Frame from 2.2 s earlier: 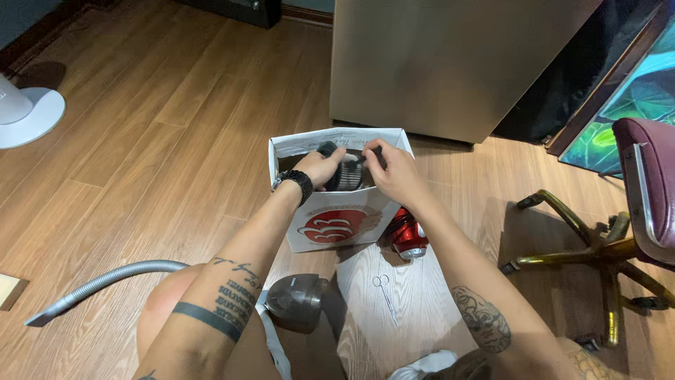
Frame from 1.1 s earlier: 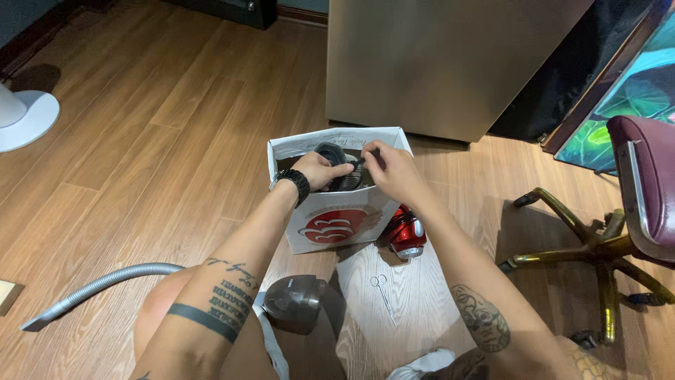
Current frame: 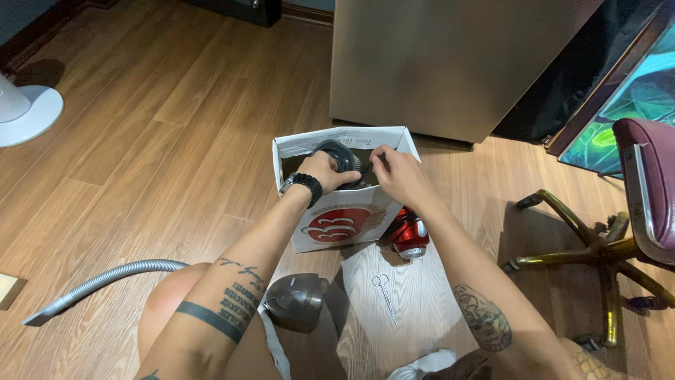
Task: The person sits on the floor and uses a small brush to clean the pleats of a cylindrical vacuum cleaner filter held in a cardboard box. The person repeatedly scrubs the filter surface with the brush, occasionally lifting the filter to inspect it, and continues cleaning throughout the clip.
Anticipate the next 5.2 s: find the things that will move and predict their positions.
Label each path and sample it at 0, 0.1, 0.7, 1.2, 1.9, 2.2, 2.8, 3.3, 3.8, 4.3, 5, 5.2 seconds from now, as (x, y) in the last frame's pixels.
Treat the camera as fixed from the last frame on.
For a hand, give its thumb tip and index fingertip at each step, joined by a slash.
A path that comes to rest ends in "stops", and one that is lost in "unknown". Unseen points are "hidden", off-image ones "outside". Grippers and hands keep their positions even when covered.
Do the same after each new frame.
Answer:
small black cleaning brush: (371, 164) (381, 158) (377, 163) (373, 168) (376, 167) (377, 158) (387, 150) (378, 152) (376, 156) stops

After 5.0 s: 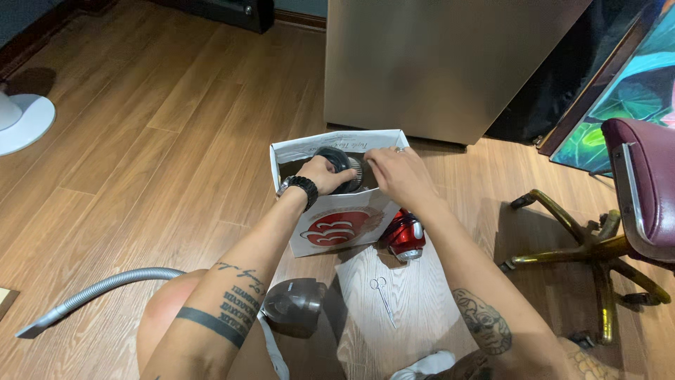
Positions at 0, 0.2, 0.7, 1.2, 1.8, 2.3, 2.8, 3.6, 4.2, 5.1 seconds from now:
left hand: (352, 170)/(330, 179) (352, 168)/(334, 181) (348, 164)/(333, 177) (351, 164)/(334, 174) (350, 166)/(336, 177) (353, 169)/(337, 182) (353, 169)/(335, 182) (357, 171)/(338, 180) (358, 176)/(341, 185) (360, 183)/(340, 187)
right hand: (370, 163)/(366, 160) (367, 161)/(362, 160) (369, 173)/(363, 173) (372, 166)/(370, 164) (370, 165)/(363, 164) (364, 168)/(361, 169) (364, 164)/(362, 166) (368, 159)/(368, 163) (368, 160)/(368, 163) (373, 150)/(370, 154)

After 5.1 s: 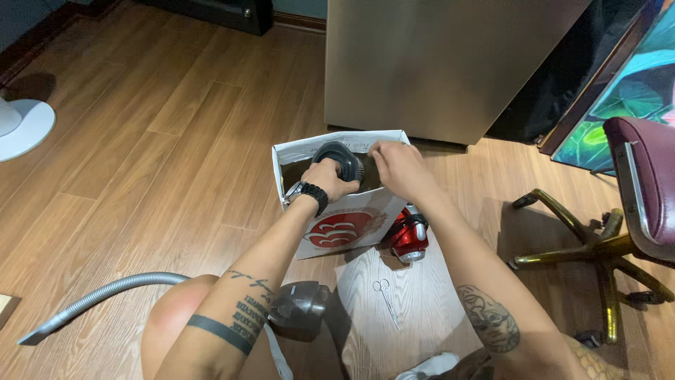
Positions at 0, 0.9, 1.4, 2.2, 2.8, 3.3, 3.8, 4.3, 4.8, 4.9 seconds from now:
left hand: (362, 185)/(342, 190) (363, 189)/(342, 181) (355, 148)/(334, 174) (345, 149)/(339, 171) (350, 153)/(335, 175) (351, 152)/(339, 177) (355, 160)/(338, 175) (354, 162)/(337, 173) (352, 164)/(336, 172) (355, 169)/(339, 176)
right hand: (375, 152)/(372, 155) (370, 160)/(366, 162) (380, 146)/(374, 143) (373, 157)/(374, 158) (378, 162)/(374, 162) (374, 166)/(372, 167) (370, 167)/(368, 169) (368, 162)/(365, 164) (368, 161)/(363, 160) (373, 164)/(371, 165)

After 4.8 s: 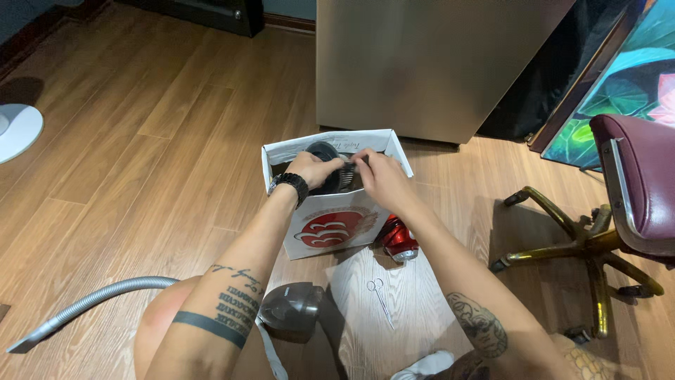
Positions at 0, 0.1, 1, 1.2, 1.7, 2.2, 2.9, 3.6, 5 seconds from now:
small black cleaning brush: (354, 161) (359, 165) (364, 158) (358, 159) (362, 159) (370, 156) (369, 159) (367, 165) (369, 159)
right hand: (359, 161)/(353, 161) (364, 165)/(362, 165) (364, 157)/(362, 162) (364, 163)/(363, 162) (366, 161)/(365, 163) (370, 154)/(368, 157) (372, 160)/(368, 164) stops

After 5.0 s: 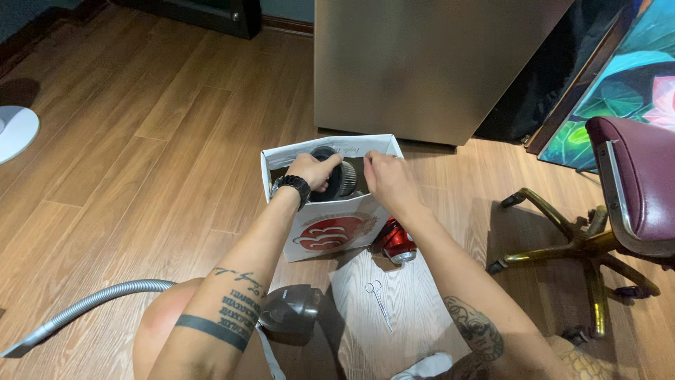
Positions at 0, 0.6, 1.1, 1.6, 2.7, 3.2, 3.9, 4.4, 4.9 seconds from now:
small black cleaning brush: (367, 160) (365, 160) (367, 162) (362, 161) (354, 167) (366, 162) stops
left hand: (343, 160)/(330, 179) (345, 156)/(331, 177) (347, 156)/(331, 176) (347, 159)/(328, 175) (356, 173)/(332, 188) (349, 173)/(331, 180) (343, 155)/(329, 174) (348, 159)/(330, 176) (344, 154)/(329, 181)
right hand: (367, 159)/(367, 166) (366, 159)/(363, 161) (365, 161)/(364, 165) (368, 164)/(362, 164) (362, 174)/(356, 171) (365, 156)/(362, 160) (362, 162)/(363, 167) stops

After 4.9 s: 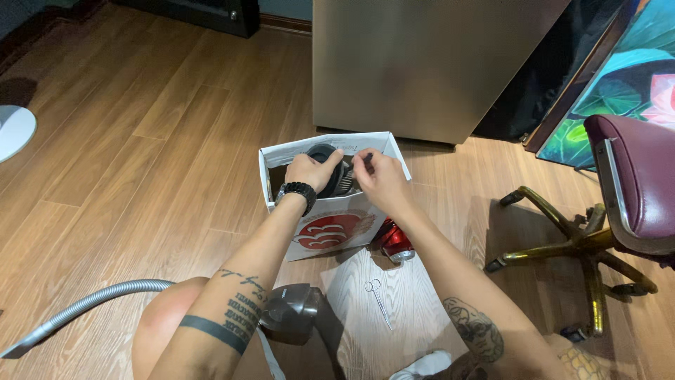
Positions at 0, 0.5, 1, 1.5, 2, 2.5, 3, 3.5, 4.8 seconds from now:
small black cleaning brush: (361, 161) (365, 158) (365, 157) (373, 158) (367, 158) (371, 158) (371, 158) (377, 156) (366, 166)
left hand: (343, 153)/(328, 180) (345, 154)/(331, 178) (351, 158)/(331, 181) (348, 157)/(330, 181) (340, 156)/(325, 177) (341, 162)/(326, 177) (348, 169)/(331, 182) (348, 171)/(329, 182) (353, 175)/(333, 184)
right hand: (357, 161)/(354, 165) (359, 156)/(355, 161) (361, 155)/(358, 160) (369, 156)/(366, 160) (361, 156)/(358, 160) (368, 154)/(367, 158) (368, 157)/(365, 159) (375, 153)/(372, 156) (363, 168)/(366, 170)

